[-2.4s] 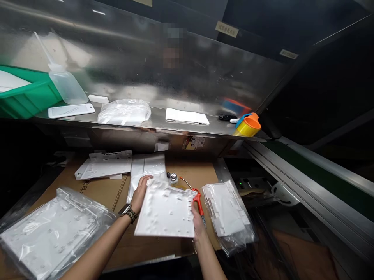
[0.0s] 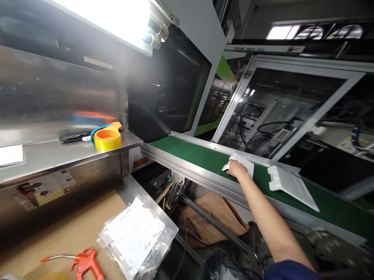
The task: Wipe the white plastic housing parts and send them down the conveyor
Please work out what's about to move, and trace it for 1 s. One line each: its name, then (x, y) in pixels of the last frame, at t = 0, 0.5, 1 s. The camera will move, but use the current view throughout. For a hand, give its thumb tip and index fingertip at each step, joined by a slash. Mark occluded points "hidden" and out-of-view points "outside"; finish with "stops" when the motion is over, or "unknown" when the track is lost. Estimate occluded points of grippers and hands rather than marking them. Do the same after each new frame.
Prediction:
white plastic housing: (241, 164) (217, 155) outside
right hand: (228, 155)/(228, 156) (229, 146)/(229, 144) (79, 254)/(53, 254)

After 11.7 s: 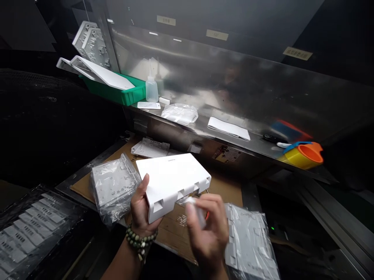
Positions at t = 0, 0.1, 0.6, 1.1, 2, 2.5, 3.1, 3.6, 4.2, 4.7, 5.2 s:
white plastic housing: (174, 181) (172, 180) (177, 193) (176, 193) (193, 188) (182, 180) (181, 180) (168, 179) (170, 193) (173, 203) (188, 208)
small white wipe: (194, 207) (220, 194) (228, 186) (240, 193) (248, 212) (180, 206) (170, 211) (224, 194) (234, 184) (226, 183) (206, 184)
left hand: (149, 175)/(158, 167) (137, 173)/(151, 165) (128, 178)/(149, 174) (164, 196)/(162, 187) (133, 176)/(159, 162) (169, 171)/(169, 162) (167, 169)/(163, 159) (147, 166)/(152, 163) (153, 181)/(152, 174) (159, 192)/(151, 178) (194, 198)/(191, 181)
right hand: (192, 206)/(193, 204) (218, 196)/(219, 195) (231, 185)/(221, 183) (241, 188)/(237, 187) (253, 204)/(241, 202) (188, 210)/(186, 199) (176, 215)/(173, 209) (227, 197)/(223, 193) (238, 188)/(236, 183) (231, 186)/(227, 183) (209, 189)/(205, 185)

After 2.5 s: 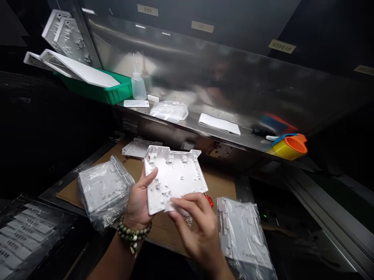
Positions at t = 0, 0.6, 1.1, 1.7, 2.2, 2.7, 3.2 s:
white plastic housing: (174, 179) (172, 179) (161, 179) (163, 193) (167, 202) (180, 208) (168, 194)
small white wipe: (171, 207) (161, 213) (216, 190) (226, 180) (219, 179) (198, 181) (210, 189)
left hand: (159, 171)/(160, 161) (157, 169)/(154, 158) (136, 167)/(143, 164) (145, 182)/(144, 175) (151, 192)/(143, 179) (186, 197)/(184, 180) (152, 189)/(146, 174)
right hand: (179, 209)/(177, 199) (168, 216)/(164, 210) (219, 192)/(216, 189) (230, 183)/(227, 178) (223, 181)/(219, 179) (201, 187)/(196, 183) (213, 192)/(210, 188)

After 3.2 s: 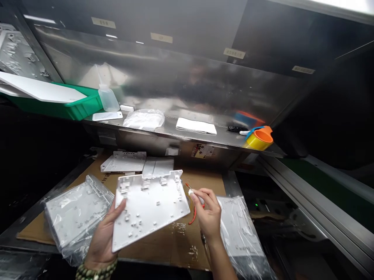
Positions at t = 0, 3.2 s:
white plastic housing: (150, 207) (132, 244)
small white wipe: (191, 193) (185, 205)
left hand: (130, 205)/(123, 190) (117, 249)/(126, 240)
right hand: (194, 195)/(191, 192) (192, 216)/(190, 214)

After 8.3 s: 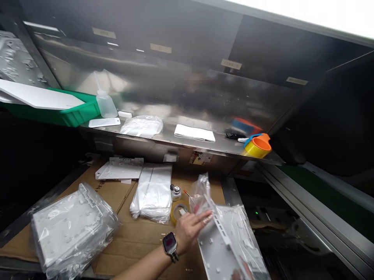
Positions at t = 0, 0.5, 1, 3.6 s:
white plastic housing: (225, 237) (177, 246) (91, 261) (86, 224)
clear plastic bag: (217, 226) (175, 239) (93, 265) (86, 224)

